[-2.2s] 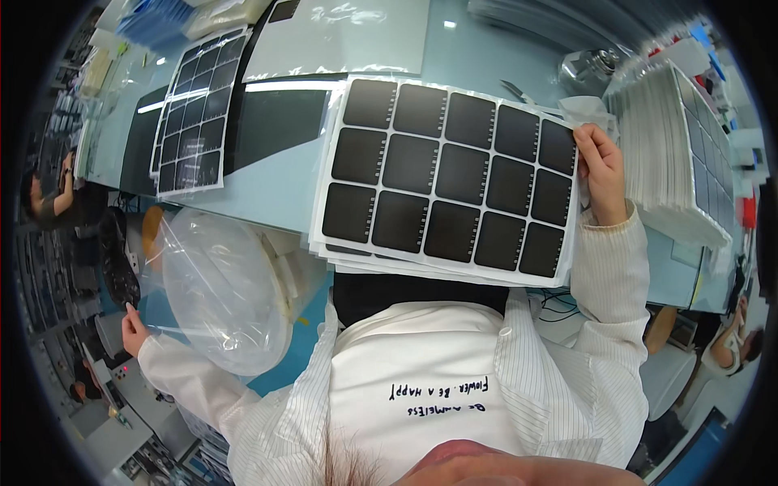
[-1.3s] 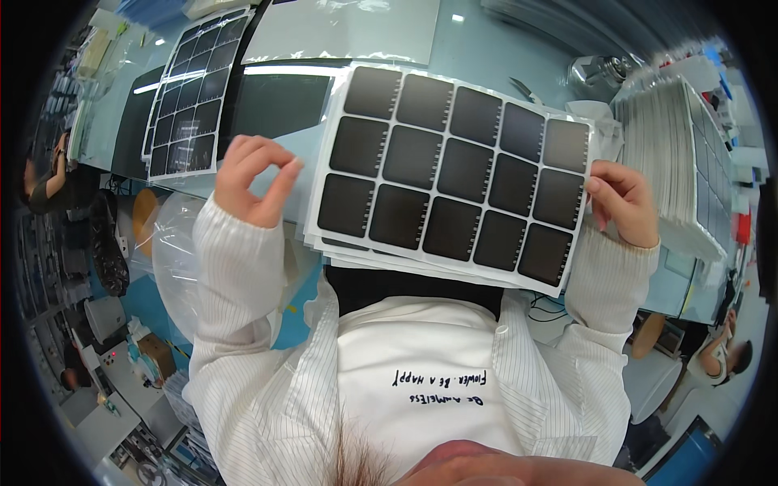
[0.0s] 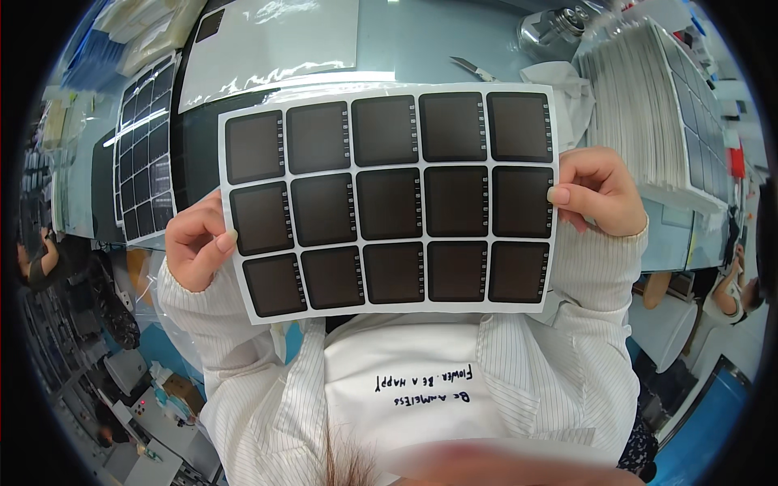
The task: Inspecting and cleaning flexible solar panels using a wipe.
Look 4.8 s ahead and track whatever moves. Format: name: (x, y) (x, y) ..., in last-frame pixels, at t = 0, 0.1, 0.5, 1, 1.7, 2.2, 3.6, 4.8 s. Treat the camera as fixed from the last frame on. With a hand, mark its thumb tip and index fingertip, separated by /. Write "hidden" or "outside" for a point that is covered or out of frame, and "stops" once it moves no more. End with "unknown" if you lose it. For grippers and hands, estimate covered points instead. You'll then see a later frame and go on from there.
sheet of fifteen dark solar panels: (389, 203) (389, 205) (383, 210) (391, 207) (419, 183) (412, 198) (384, 209) (385, 209)
white cloth wipe: (565, 97) (565, 97) (565, 97) (565, 97) (565, 97) (565, 97) (568, 88) (576, 86)
left hand: (227, 240)/(224, 250) (227, 240)/(224, 250) (220, 247)/(219, 256) (220, 236)/(221, 248) (232, 201)/(230, 218) (241, 214)/(237, 232) (241, 235)/(239, 239) (240, 233)/(239, 238)
right hand: (556, 193)/(566, 210) (554, 193)/(564, 210) (551, 203)/(558, 214) (556, 194)/(566, 211) (585, 154)/(592, 179) (582, 171)/(589, 194) (603, 74)/(600, 62) (577, 107)/(562, 84)

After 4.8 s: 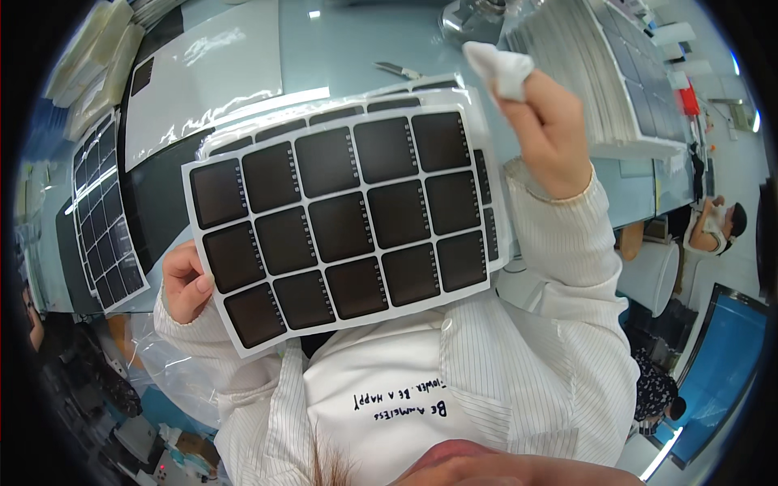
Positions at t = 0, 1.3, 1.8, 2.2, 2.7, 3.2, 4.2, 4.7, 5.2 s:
sheet of fifteen dark solar panels: (340, 227) (314, 228) (312, 223) (316, 225) (326, 229) (320, 231) (345, 211) (353, 224) (360, 203)
white cloth wipe: (501, 68) (409, 157) (518, 37) (464, 84) (398, 150) (394, 162) (496, 111) stops
left hand: (207, 281)/(208, 286) (196, 279)/(198, 284) (196, 277)/(198, 280) (196, 277)/(198, 282) (201, 283)/(205, 284) (196, 279)/(197, 283) (221, 266)/(210, 278) (208, 271)/(201, 281) (196, 287)/(192, 296)
right hand: (509, 87)/(490, 68) (444, 163)/(403, 157) (532, 52)/(522, 32) (517, 16)/outside (449, 168)/(437, 165) (439, 181)/(427, 173) (511, 158)/(507, 166) (517, 197)/(523, 217) (563, 190)/(562, 204)

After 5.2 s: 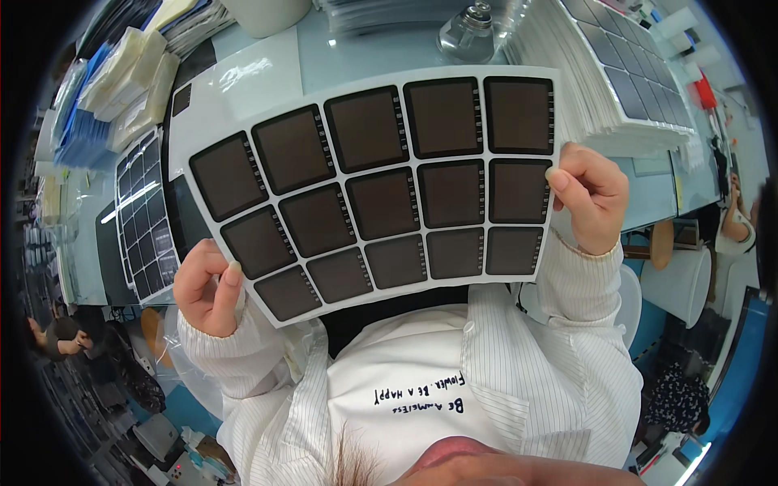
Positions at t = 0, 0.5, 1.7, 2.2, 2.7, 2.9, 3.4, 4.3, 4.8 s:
sheet of fifteen dark solar panels: (383, 203) (379, 177) (630, 79) (646, 70) (624, 60) stops
sheet of fourteen dark solar panels: (368, 129) (368, 129) (368, 129) (368, 129) (368, 129) (368, 129) (368, 129) (378, 212) (368, 206)
left hand: (237, 268)/(233, 276) (210, 267)/(208, 274) (515, 26)/(489, 41) (589, 43)/(567, 54) (450, 157)/(456, 108) (437, 152)/(436, 94) (436, 134)/(448, 99) (442, 123)/(462, 100) (440, 128)/(453, 120)
right hand: (553, 173)/(556, 188) (582, 152)/(578, 166) (706, 96)/(696, 96) (685, 73)/(676, 75) (676, 66)/(667, 68) (679, 74)/(672, 73) (608, 166)/(609, 151) (482, 113)/(481, 120) (460, 114)/(465, 117)

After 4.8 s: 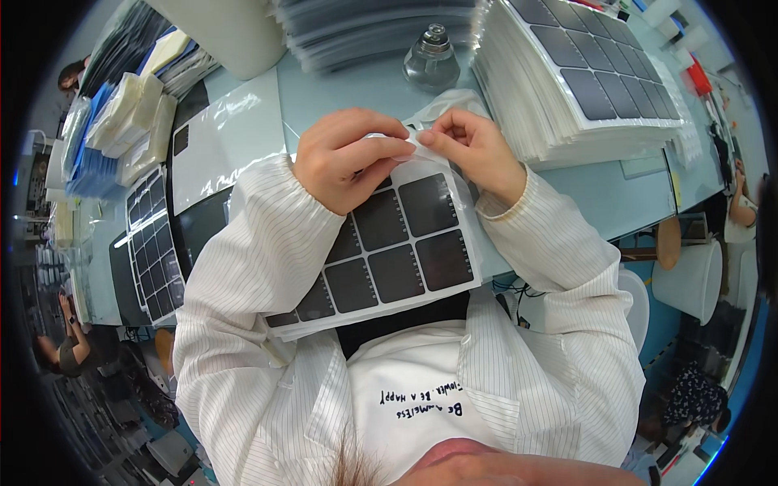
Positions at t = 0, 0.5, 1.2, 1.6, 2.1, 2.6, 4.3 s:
sheet of fourteen dark solar panels: (353, 233) (345, 248) (342, 221) (355, 222) (358, 217) (354, 222) (352, 255)
clear protective film: (353, 233) (345, 248) (355, 239) (246, 333) (235, 380) (233, 365) hidden
left hand: (397, 159)/(405, 151) (383, 173)/(387, 167) (322, 290)/(330, 278) (185, 372)/(190, 372) (233, 393)/(228, 397) (174, 346)/(175, 344) (243, 301)/(241, 311)
right hand: (425, 140)/(432, 141) (423, 159)/(439, 170) (432, 132)/(432, 136) (440, 128)/(439, 134) (440, 125)/(439, 129) (453, 145)/(455, 149) (461, 194)/(481, 206)

